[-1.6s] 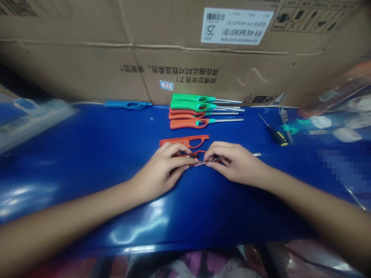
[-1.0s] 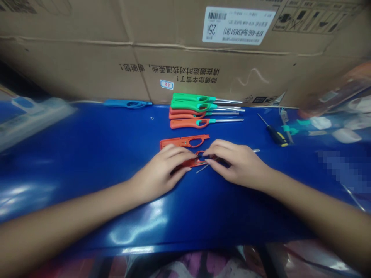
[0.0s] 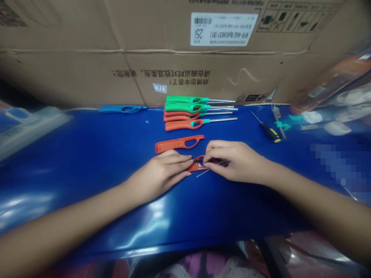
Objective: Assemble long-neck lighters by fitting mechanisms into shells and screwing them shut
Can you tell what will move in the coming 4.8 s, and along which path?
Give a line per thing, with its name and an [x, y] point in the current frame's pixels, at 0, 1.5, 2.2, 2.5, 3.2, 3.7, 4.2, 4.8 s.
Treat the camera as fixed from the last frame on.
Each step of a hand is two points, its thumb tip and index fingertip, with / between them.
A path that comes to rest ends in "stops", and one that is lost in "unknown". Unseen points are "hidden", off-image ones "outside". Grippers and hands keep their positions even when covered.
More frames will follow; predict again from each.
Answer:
green plastic trigger: [296, 118] [296, 118] [296, 118] [295, 116] [293, 113] [293, 111] [229, 136] [224, 134]
left hand: [189, 175]/[198, 164] [188, 177]/[202, 175] [187, 172]/[200, 169] [184, 169]/[196, 166] [183, 170]/[195, 164] [183, 170]/[195, 164] [182, 169]/[193, 159] [185, 171]/[193, 156]
right hand: [208, 164]/[205, 166] [212, 166]/[214, 167] [213, 150]/[212, 149] [259, 116]/[257, 111] unknown

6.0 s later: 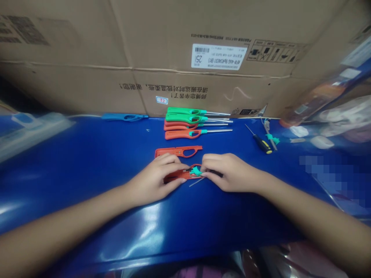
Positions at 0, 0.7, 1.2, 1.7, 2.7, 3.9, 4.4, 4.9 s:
left hand: [184, 178]/[192, 169] [184, 179]/[191, 170] [184, 178]/[191, 170] [184, 179]/[191, 171] [184, 180]/[197, 173] [180, 182]/[193, 179] [180, 182]/[195, 178] [183, 180]/[194, 171]
right hand: [205, 173]/[205, 177] [204, 175]/[205, 177] [205, 174]/[206, 177] [205, 174]/[206, 179] [205, 171]/[204, 175] [276, 135]/[270, 127] [272, 135]/[269, 131] [239, 128]/[235, 125]

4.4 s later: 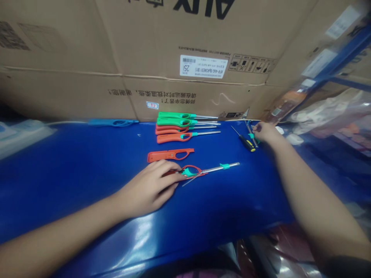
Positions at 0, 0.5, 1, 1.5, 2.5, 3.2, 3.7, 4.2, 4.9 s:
clear gas tank with valve: hidden [224, 125] [175, 165] [174, 164] [174, 169] [174, 174] stops
left hand: [174, 184]/[188, 179] [177, 181]/[187, 172] [176, 172]/[181, 166] [175, 170]/[179, 160] [175, 169]/[183, 166] [177, 172]/[185, 176] [177, 173]/[184, 177] [177, 172]/[184, 176] [178, 175]/[183, 180]
right hand: [255, 135]/[253, 132] [226, 129]/[222, 128] [189, 177]/[182, 172] [192, 184]/[192, 185] [185, 176]/[186, 176] [187, 175]/[189, 178] stops

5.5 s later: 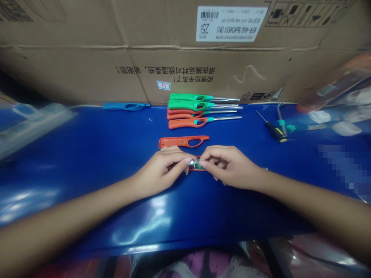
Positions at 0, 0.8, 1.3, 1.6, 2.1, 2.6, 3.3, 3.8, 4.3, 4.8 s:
clear gas tank with valve: [188, 163] [184, 162] [183, 164] [183, 163] [183, 164] [184, 165] [183, 164] [179, 162] stops
left hand: [192, 161]/[196, 168] [193, 167]/[193, 163] [193, 167]/[195, 164] [193, 167]/[194, 163] [193, 169]/[194, 164] [193, 169]/[196, 164] [194, 169]/[196, 163] [190, 165]/[193, 160] [183, 163]/[188, 161] [183, 164]/[188, 161]
right hand: [200, 165]/[201, 169] [201, 161]/[202, 164] [200, 162]/[203, 165] [200, 163]/[202, 166] [200, 164]/[202, 168] [201, 163]/[202, 168] [200, 162]/[200, 167] [206, 156]/[204, 160] [209, 161]/[202, 158] [208, 162]/[200, 159]

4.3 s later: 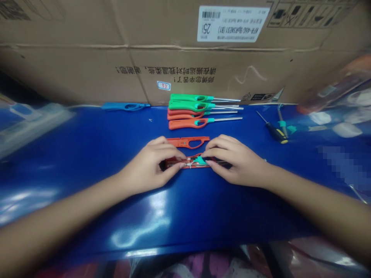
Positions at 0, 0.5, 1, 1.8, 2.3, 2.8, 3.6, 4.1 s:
orange shell cover half: [184, 142] [184, 142] [184, 142] [184, 142] [186, 142] [183, 138] [195, 156] [194, 159]
left hand: [184, 164]/[188, 162] [184, 166]/[189, 162] [182, 165]/[187, 163] [179, 167]/[185, 161] [175, 159]/[182, 153] [170, 146]/[174, 142] [182, 156]/[188, 150] [182, 167]/[190, 157]
right hand: [210, 163]/[203, 160] [208, 164]/[200, 161] [209, 173]/[192, 164] [213, 163]/[201, 160] [224, 147]/[207, 145] [224, 144]/[209, 141] [210, 163]/[204, 148] [205, 165]/[200, 154]

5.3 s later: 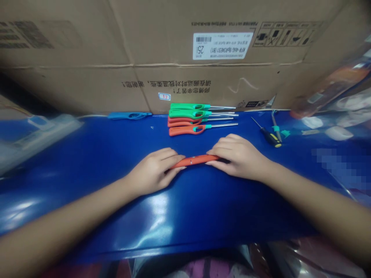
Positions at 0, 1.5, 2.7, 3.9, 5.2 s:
orange lighter body with metal neck: [194, 161] [193, 166] [190, 152] [193, 163] [198, 161]
orange shell cover half: [194, 159] [192, 163] [189, 151] [191, 161] [197, 160]
left hand: [183, 169]/[189, 160] [188, 174]/[196, 164] [176, 160]/[181, 153] [184, 170]/[188, 163] [187, 174]/[192, 159]
right hand: [208, 163]/[208, 157] [209, 168]/[203, 160] [223, 148]/[222, 145] [211, 162]/[211, 161] [222, 155]/[228, 154]

